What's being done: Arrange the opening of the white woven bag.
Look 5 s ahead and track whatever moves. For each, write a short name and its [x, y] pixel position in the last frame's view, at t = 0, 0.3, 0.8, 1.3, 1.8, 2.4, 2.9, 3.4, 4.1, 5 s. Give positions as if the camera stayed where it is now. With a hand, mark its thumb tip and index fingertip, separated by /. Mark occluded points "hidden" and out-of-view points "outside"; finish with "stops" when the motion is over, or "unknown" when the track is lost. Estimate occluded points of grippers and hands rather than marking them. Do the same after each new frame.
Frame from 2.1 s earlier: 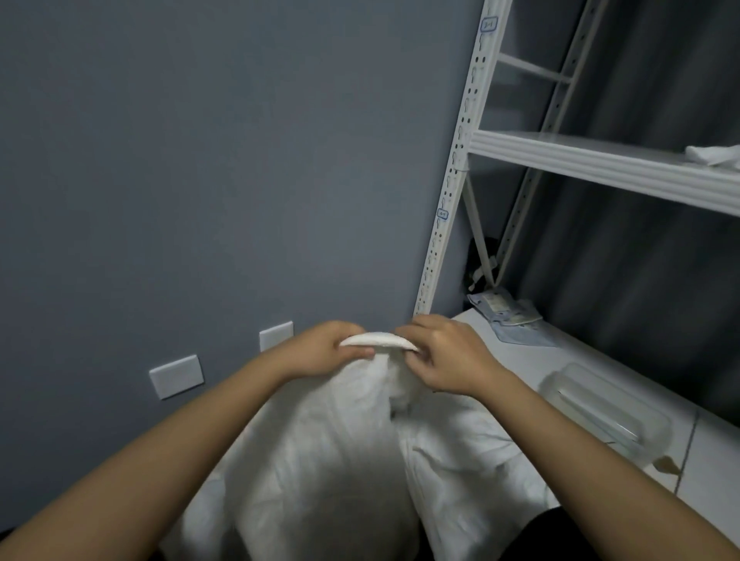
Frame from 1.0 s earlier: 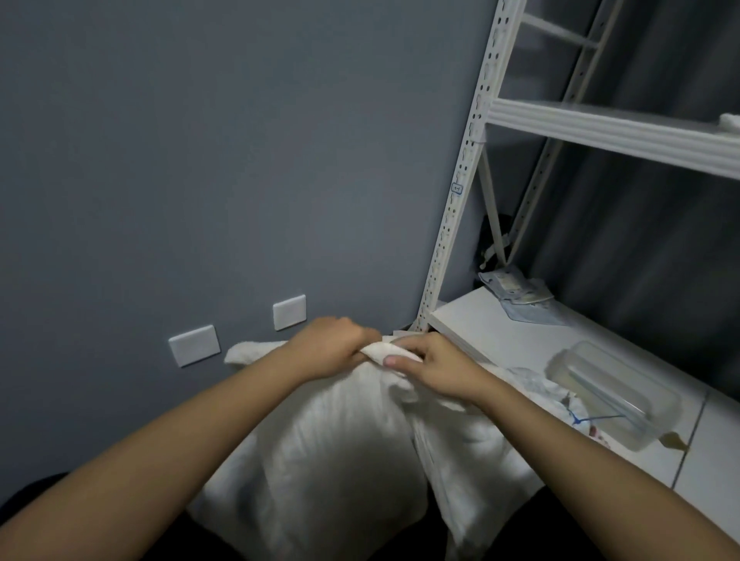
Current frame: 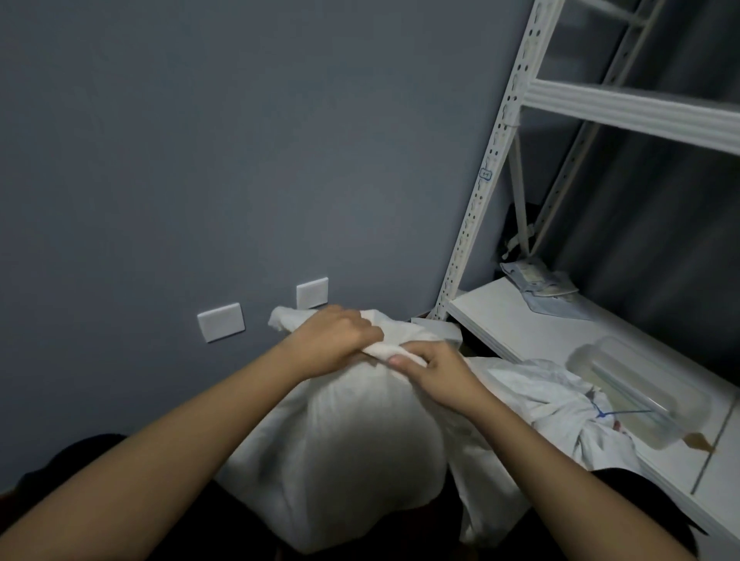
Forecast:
open white woven bag holding parcels: [353, 428] [358, 427] [360, 437] [378, 429] [354, 434] [344, 456] [346, 455] [343, 441] [344, 447] [362, 445]
left hand: [372, 352]/[366, 347] [362, 345]/[367, 341] [372, 328]/[367, 337] [356, 325]/[360, 327] [339, 320]/[352, 332] [310, 346]/[326, 352] [311, 310]/[314, 327] [293, 299]/[285, 319] [319, 288]/[300, 315] [381, 308]/[358, 314]
right hand: [388, 353]/[386, 360] [376, 359]/[379, 349] [396, 378]/[392, 378] [385, 367]/[386, 362] [356, 366]/[356, 366] [351, 352]/[340, 339] [330, 353]/[327, 346] [345, 342]/[347, 330] [345, 317]/[347, 337] [399, 331]/[398, 353]

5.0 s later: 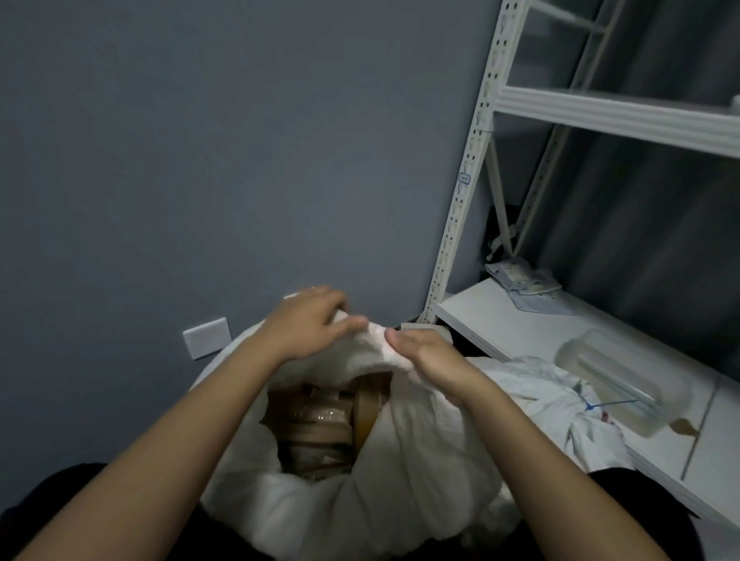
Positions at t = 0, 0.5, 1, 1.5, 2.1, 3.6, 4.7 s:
open white woven bag holding parcels: [353, 451] [354, 439] [369, 432] [374, 417] [382, 421] [372, 458] [359, 451]
left hand: [364, 313]/[344, 320] [388, 304]/[360, 326] [433, 297]/[414, 316] [459, 282]/[445, 297] [472, 275]/[452, 293] [435, 320]/[434, 308] [407, 338]/[398, 333]
right hand: [385, 335]/[384, 357] [408, 334]/[408, 342] [428, 312]/[417, 323] [463, 295]/[444, 302] [478, 318]/[469, 320] [436, 323]/[446, 318] [412, 345]/[416, 348]

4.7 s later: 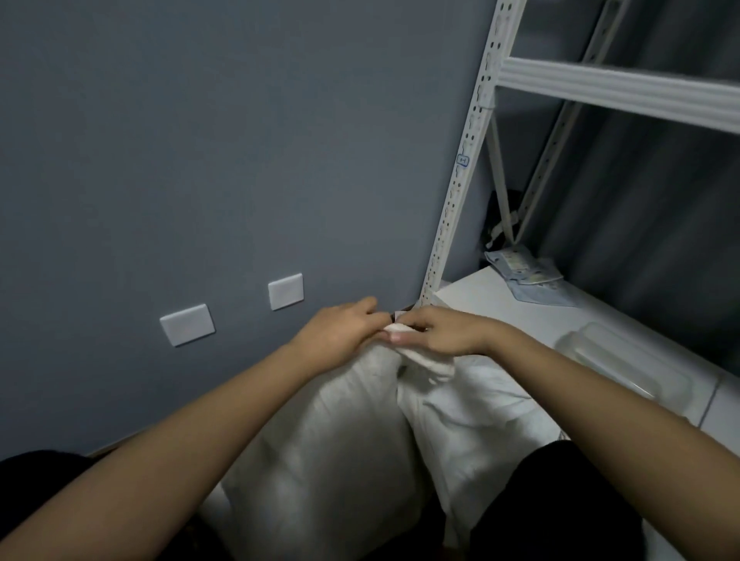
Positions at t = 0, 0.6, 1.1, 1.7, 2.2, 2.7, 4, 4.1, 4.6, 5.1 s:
open white woven bag holding parcels: [330, 451] [323, 455] [315, 472] [339, 481] [321, 469] [326, 435] [341, 456] [342, 466] [346, 463] [342, 459]
left hand: [387, 332]/[378, 327] [385, 351]/[371, 358] [382, 398]/[363, 396] [447, 353]/[441, 367] [432, 366]/[410, 367] [404, 299]/[397, 285] [409, 355]/[405, 338] [402, 368]/[402, 340] [384, 349]/[367, 337] [369, 358]/[360, 330]
right hand: [391, 339]/[398, 343] [410, 352]/[387, 314] [419, 340]/[422, 343] [439, 393]/[423, 376] [413, 368]/[415, 380] [423, 334]/[445, 327] [430, 332]/[423, 327] [419, 339]/[412, 348] [402, 327]/[402, 343] [377, 325]/[378, 335]

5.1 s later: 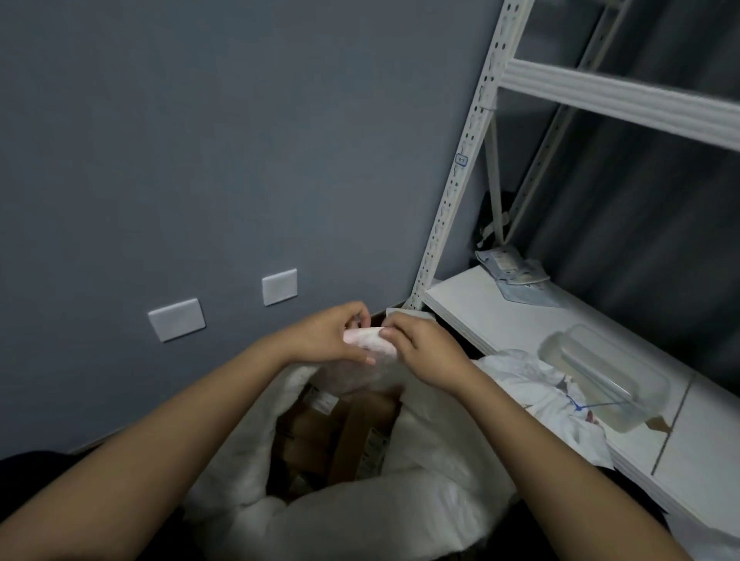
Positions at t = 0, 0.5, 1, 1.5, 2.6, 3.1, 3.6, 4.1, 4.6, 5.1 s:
open white woven bag holding parcels: [347, 463] [340, 455] [323, 453] [311, 447] [294, 462] [287, 457] [284, 461] [303, 465] [320, 481] [329, 478]
left hand: [374, 360]/[365, 332] [337, 357]/[328, 344] [322, 345]/[317, 328] [304, 350]/[289, 343] [251, 345]/[240, 342] [243, 345]/[245, 338] [230, 374]/[230, 344] [251, 351]/[257, 328] [307, 352]/[315, 327] [337, 341]/[325, 336]
right hand: [383, 327]/[383, 337] [379, 332]/[380, 351] [328, 331]/[322, 330] [317, 327]/[313, 339] [304, 329]/[303, 347] [259, 335]/[256, 340] [278, 327]/[284, 344] [276, 346]/[262, 340] [323, 372]/[316, 340] [291, 406]/[361, 362]

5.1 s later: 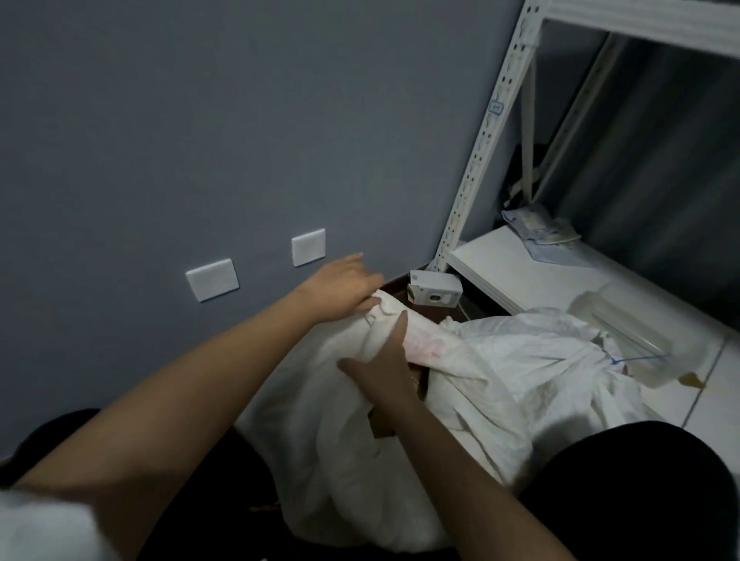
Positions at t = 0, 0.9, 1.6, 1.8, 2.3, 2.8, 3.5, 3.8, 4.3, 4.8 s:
open white woven bag holding parcels: [376, 422] [355, 374] [362, 369] [365, 371] [372, 361] [374, 376] [380, 397] [378, 399] [375, 394] [369, 384]
left hand: [378, 293]/[365, 290] [336, 276]/[337, 274] [363, 281]/[363, 279] [358, 283]/[366, 275] [365, 278]/[348, 284] [366, 296]/[360, 294] [368, 324]/[367, 321] [359, 329]/[351, 335] [323, 314]/[310, 317] [328, 313]/[320, 309]
right hand: [336, 356]/[401, 315] [369, 314]/[389, 289] [385, 298]/[378, 280] [380, 298]/[376, 287] [374, 313]/[374, 298] [378, 332]/[378, 320] [376, 350]/[383, 338] [359, 355]/[364, 363] [360, 354]/[356, 355] [361, 362]/[355, 349]

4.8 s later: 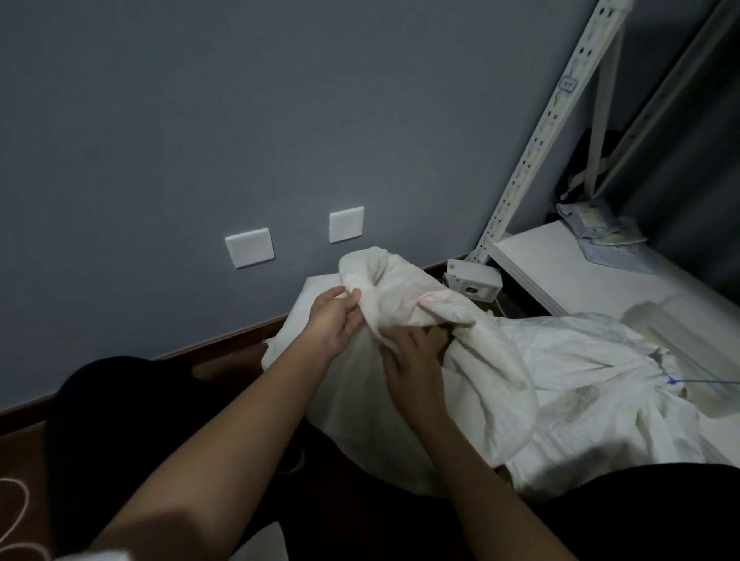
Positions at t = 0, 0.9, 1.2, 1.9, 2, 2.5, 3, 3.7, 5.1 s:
open white woven bag holding parcels: [393, 370] [402, 374] [410, 371] [404, 360] [408, 358] [408, 354] [414, 366] [406, 382] [429, 398]
left hand: [359, 292]/[351, 288] [387, 346]/[394, 335] [395, 323]/[380, 323] [387, 312]/[384, 302] [413, 326]/[407, 314] [442, 323]/[442, 319] [439, 325]/[433, 329] [486, 323]/[465, 306] [510, 362]/[511, 354]
right hand: [386, 346]/[382, 333] [388, 346]/[392, 337] [418, 390]/[423, 353] [449, 326]/[428, 306] [451, 326]/[429, 307] [450, 328]/[439, 317] [488, 332]/[491, 305] [501, 277]/[487, 272] [558, 359]/[546, 366]

